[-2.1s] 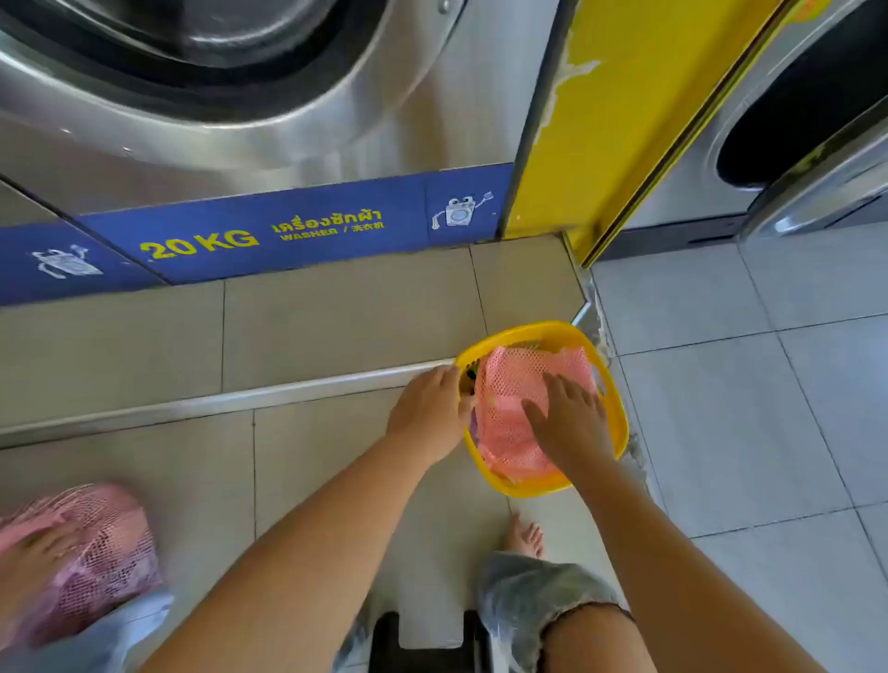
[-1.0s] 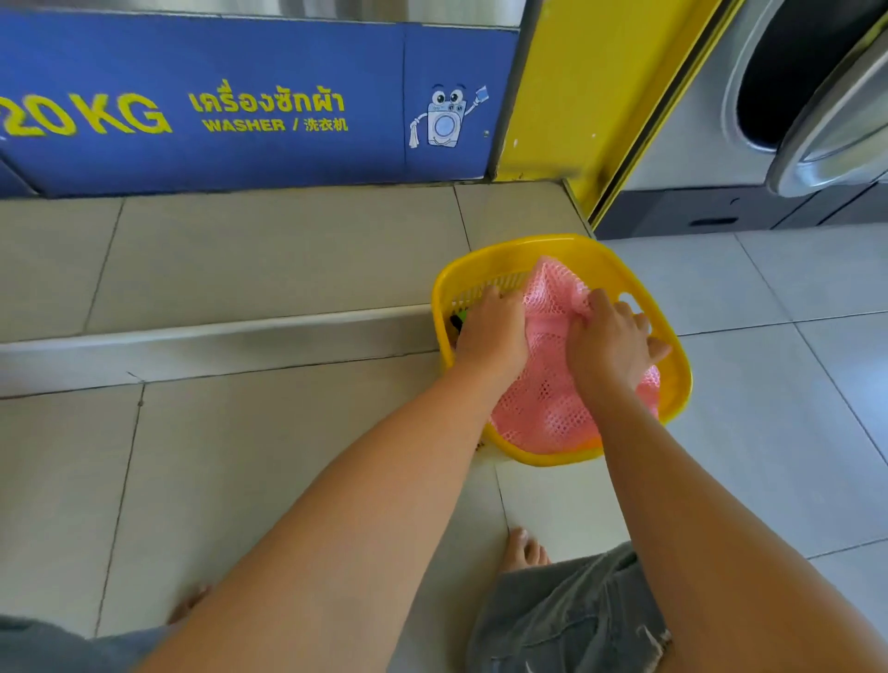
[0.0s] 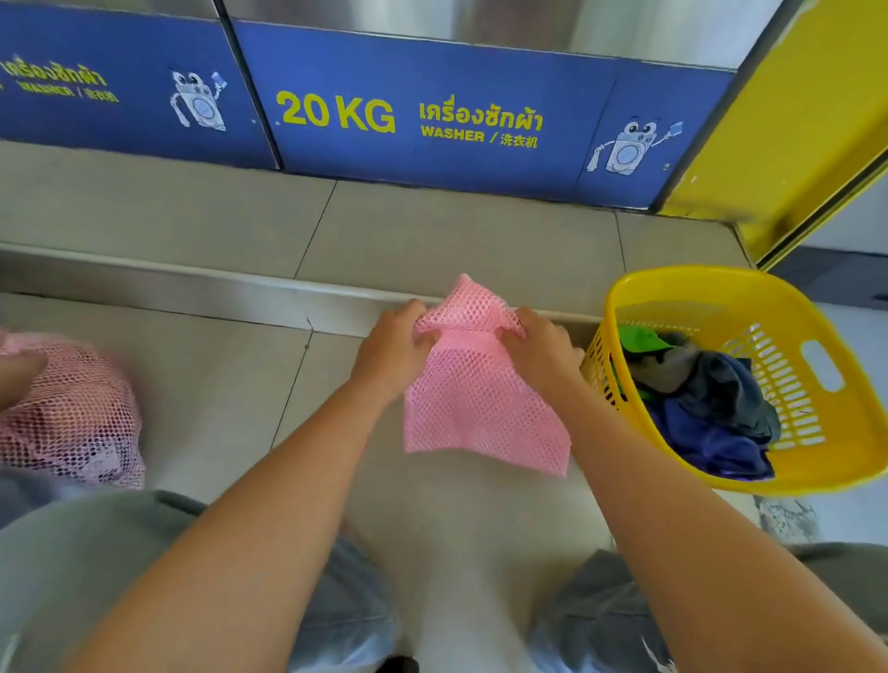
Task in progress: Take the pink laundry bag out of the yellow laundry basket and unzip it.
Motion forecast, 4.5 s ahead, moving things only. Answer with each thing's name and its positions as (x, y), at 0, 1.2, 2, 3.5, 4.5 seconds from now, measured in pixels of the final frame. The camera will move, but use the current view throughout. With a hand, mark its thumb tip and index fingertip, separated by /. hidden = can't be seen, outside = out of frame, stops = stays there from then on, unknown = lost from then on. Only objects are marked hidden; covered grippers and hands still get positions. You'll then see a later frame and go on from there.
pink mesh laundry bag: (479, 382) (441, 422) (437, 400) (437, 386) (455, 444)
left hand: (439, 328)/(430, 328) (430, 356)/(439, 349) (368, 333)/(375, 310) (398, 334)/(394, 345) (445, 435)/(417, 425)
right hand: (506, 325)/(508, 326) (452, 385)/(461, 384) (525, 361)/(521, 366) (534, 326)/(543, 344) (505, 350)/(521, 343)

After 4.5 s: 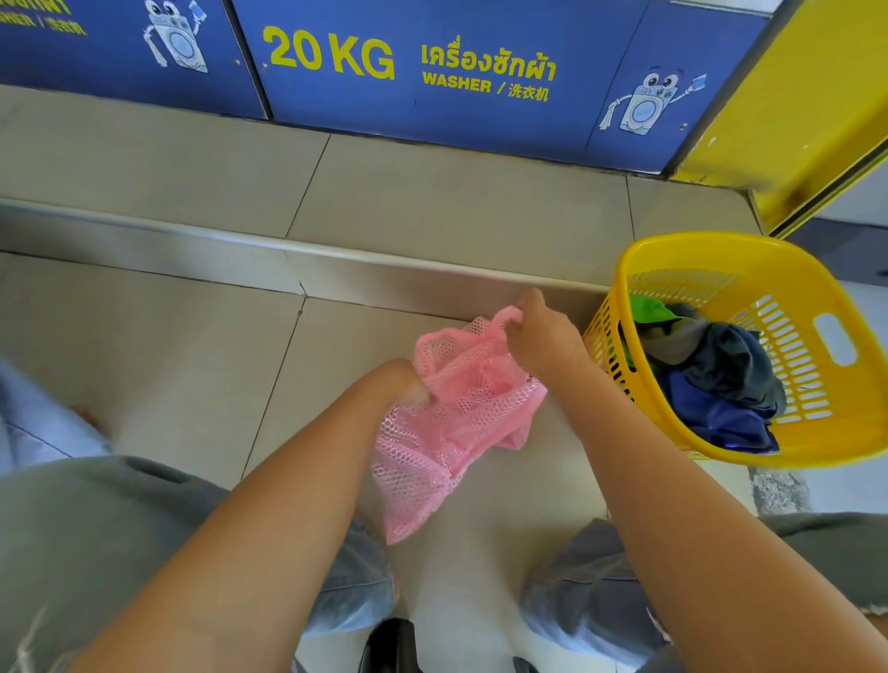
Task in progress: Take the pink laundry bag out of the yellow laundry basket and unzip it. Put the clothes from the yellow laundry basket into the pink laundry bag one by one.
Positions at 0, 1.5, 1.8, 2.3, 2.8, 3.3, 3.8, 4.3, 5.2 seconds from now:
pink mesh laundry bag: (455, 413) (526, 364) (521, 353) (487, 358) (481, 364) (496, 359) (500, 357) (483, 361) (483, 364)
dark gray garment: (735, 366) (735, 366) (725, 357) (702, 292) (656, 308) (614, 335) (625, 338) (605, 352) (626, 339)
left hand: (444, 404)/(415, 394) (581, 206)/(544, 241) (561, 210)/(536, 250) (488, 210)/(499, 257) (491, 199)/(517, 253) (529, 206)/(537, 247) (527, 206)/(523, 251) (496, 209)/(516, 252) (517, 206)/(494, 242)
right hand: (510, 317)/(526, 310) (669, 349)/(738, 307) (718, 376)/(744, 351) (750, 255)/(748, 242) (589, 258)/(572, 242) (657, 289)/(691, 249) (668, 324)/(669, 345) (558, 311)/(543, 314) (690, 311)/(686, 289)

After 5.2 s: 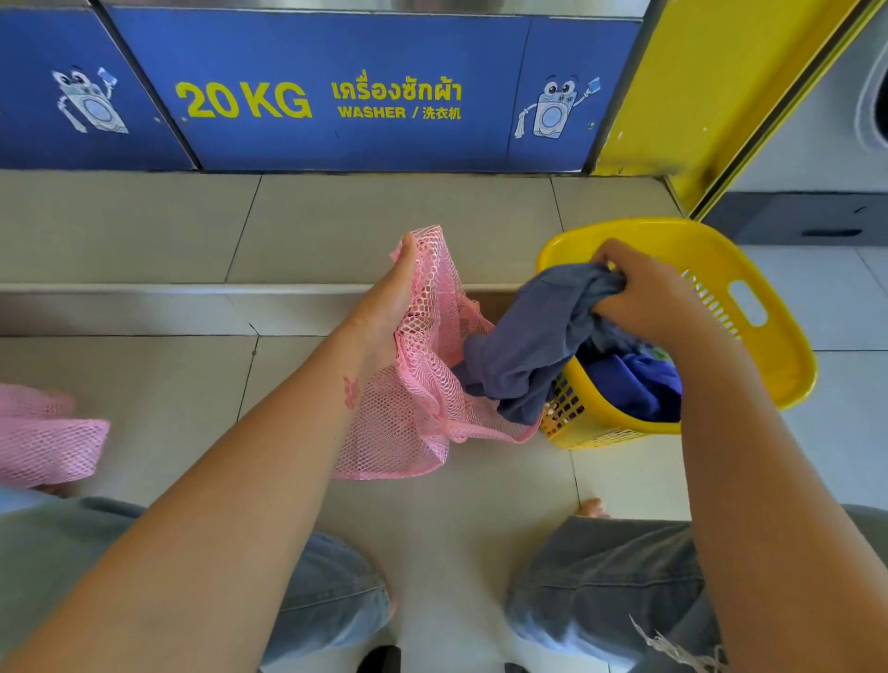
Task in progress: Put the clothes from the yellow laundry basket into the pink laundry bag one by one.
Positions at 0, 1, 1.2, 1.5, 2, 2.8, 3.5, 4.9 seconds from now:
pink mesh laundry bag: (419, 377) (407, 379) (402, 380) (371, 382) (377, 389) (416, 386) (374, 389) (408, 394)
dark gray garment: (541, 333) (513, 355) (486, 341) (422, 347) (459, 396) stops
bright green cloth: (584, 303) (584, 303) (584, 303) (584, 303) (584, 303) (577, 309) (409, 362) (426, 354)
royal blue garment: (638, 384) (638, 384) (638, 384) (638, 384) (638, 384) (638, 384) (638, 384) (604, 345)
left hand: (418, 224)/(415, 259) (407, 246)/(397, 269) (399, 250)/(408, 285) (357, 247)/(397, 291) (342, 259)/(357, 293) (403, 256)/(393, 288) (348, 254)/(360, 285) (386, 269)/(376, 293)
right hand: (600, 298)/(592, 278) (538, 335)/(556, 317) (518, 285)/(540, 263) (388, 296)/(406, 267) (437, 306)/(430, 280) (586, 314)/(589, 285) (412, 378)/(406, 334) (625, 333)/(637, 289)

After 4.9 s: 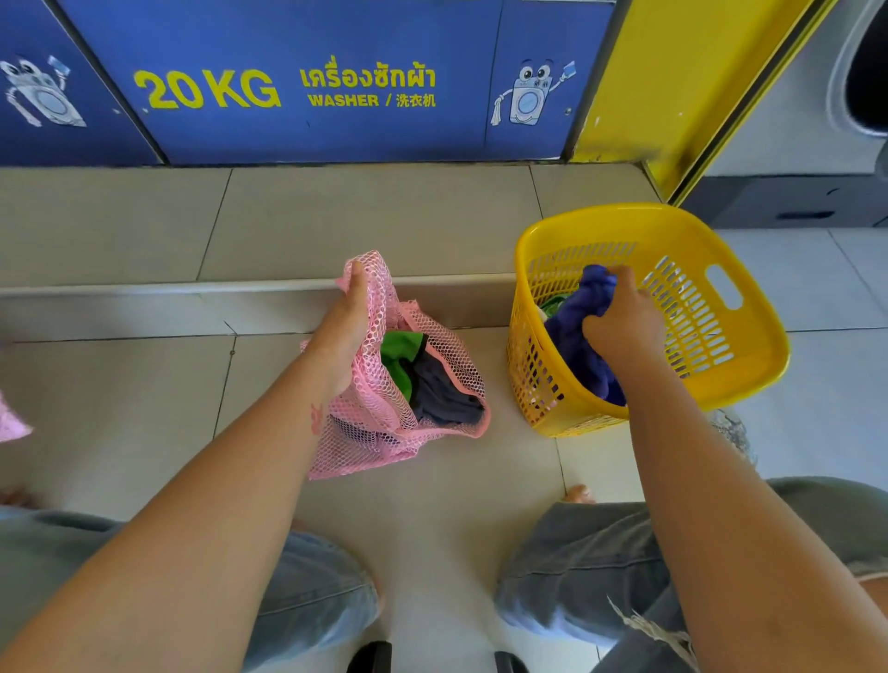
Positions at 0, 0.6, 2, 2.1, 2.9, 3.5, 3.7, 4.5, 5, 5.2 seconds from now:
pink mesh laundry bag: (388, 389) (376, 388) (393, 382) (400, 378) (404, 374) (361, 382) (346, 379) (336, 359) (364, 385) (384, 385)
royal blue garment: (583, 333) (484, 248) (439, 415) stops
green and white striped cloth: (554, 305) (554, 305) (554, 305) (554, 305) (591, 317) (436, 280) (391, 338) (374, 333) (415, 369) (415, 369)
left hand: (360, 262)/(353, 288) (341, 252)/(362, 279) (375, 243)/(377, 280) (389, 241)/(387, 275) (388, 245)/(384, 272) (317, 250)/(365, 283) (314, 251)/(368, 282) (292, 235)/(325, 258) (325, 244)/(341, 269) (355, 249)/(360, 279)
right hand: (604, 320)/(615, 275) (520, 231)/(525, 189) (576, 331)/(603, 289) (575, 346)/(603, 300) (600, 312)/(609, 298) (447, 254)/(460, 245) (399, 301)/(394, 301) (354, 375)/(347, 337) (453, 304)/(467, 260) (547, 280)/(568, 248)

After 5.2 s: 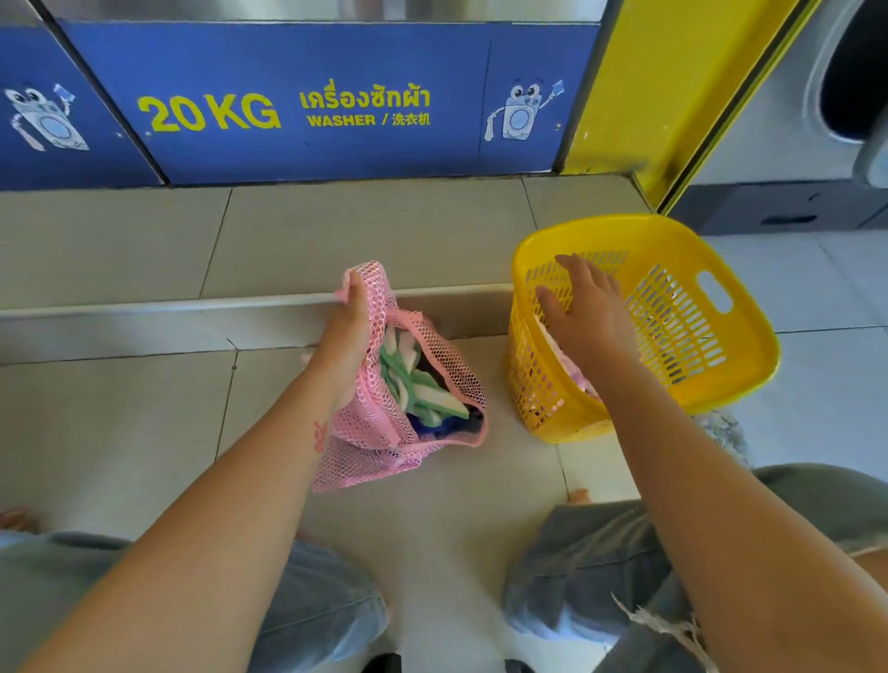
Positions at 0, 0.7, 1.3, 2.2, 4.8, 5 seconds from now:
pink mesh laundry bag: (388, 395) (411, 375) (381, 390) (329, 383) (420, 363) (415, 367)
purple and white striped cloth: hidden hidden (547, 263) (373, 337) (405, 345) (405, 345)
left hand: (358, 264)/(362, 292) (400, 257)/(400, 291) (343, 260)/(355, 284) (285, 251)/(339, 292) (406, 263)/(411, 288) (395, 262)/(390, 274)

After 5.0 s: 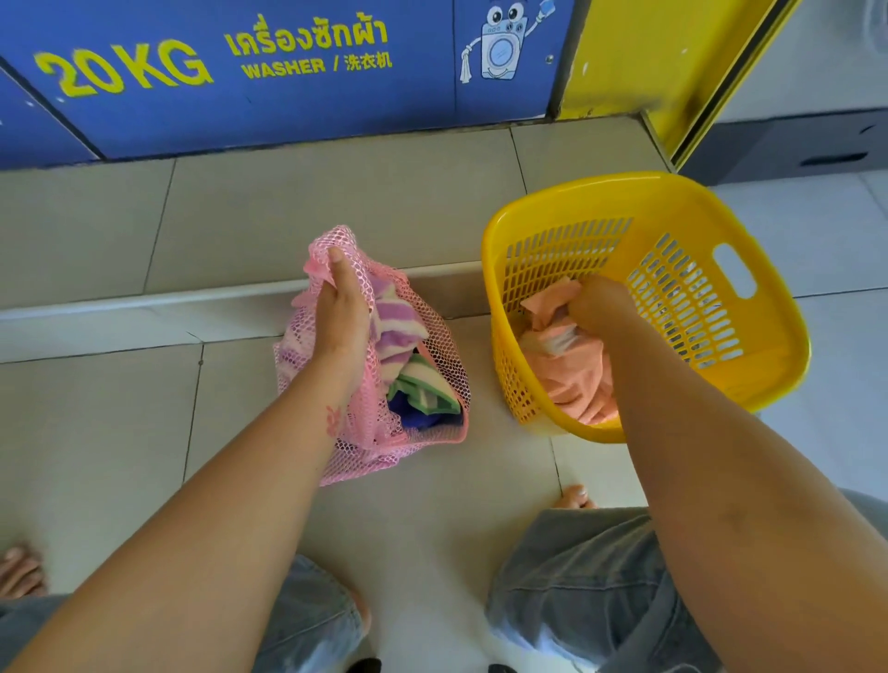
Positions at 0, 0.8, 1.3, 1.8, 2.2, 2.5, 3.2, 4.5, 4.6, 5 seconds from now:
pink mesh laundry bag: (375, 372) (290, 416) (275, 410) (273, 413) (256, 422) (259, 420) (268, 416) (222, 408) (205, 387) (244, 379)
peach garment: (572, 354) (325, 318) (323, 342) (384, 331) (279, 350) (389, 340) (378, 360) (303, 355) (316, 353) (277, 372)
left hand: (338, 253)/(342, 263) (188, 252)/(275, 272) (158, 263)/(244, 282) (145, 257)/(231, 278) (151, 252)/(254, 267) (142, 257)/(231, 272) (150, 261)/(219, 277) (107, 299)/(181, 296) (107, 283)/(153, 262) (101, 286)/(143, 286)
right hand: (557, 310)/(565, 305) (286, 205)/(243, 177) (355, 277)/(357, 253) (418, 285)/(428, 278) (233, 248)/(250, 245) (311, 373)/(314, 347) (392, 310)/(423, 285) (240, 418)/(239, 398) (261, 404)/(255, 378) (263, 386)/(274, 350)

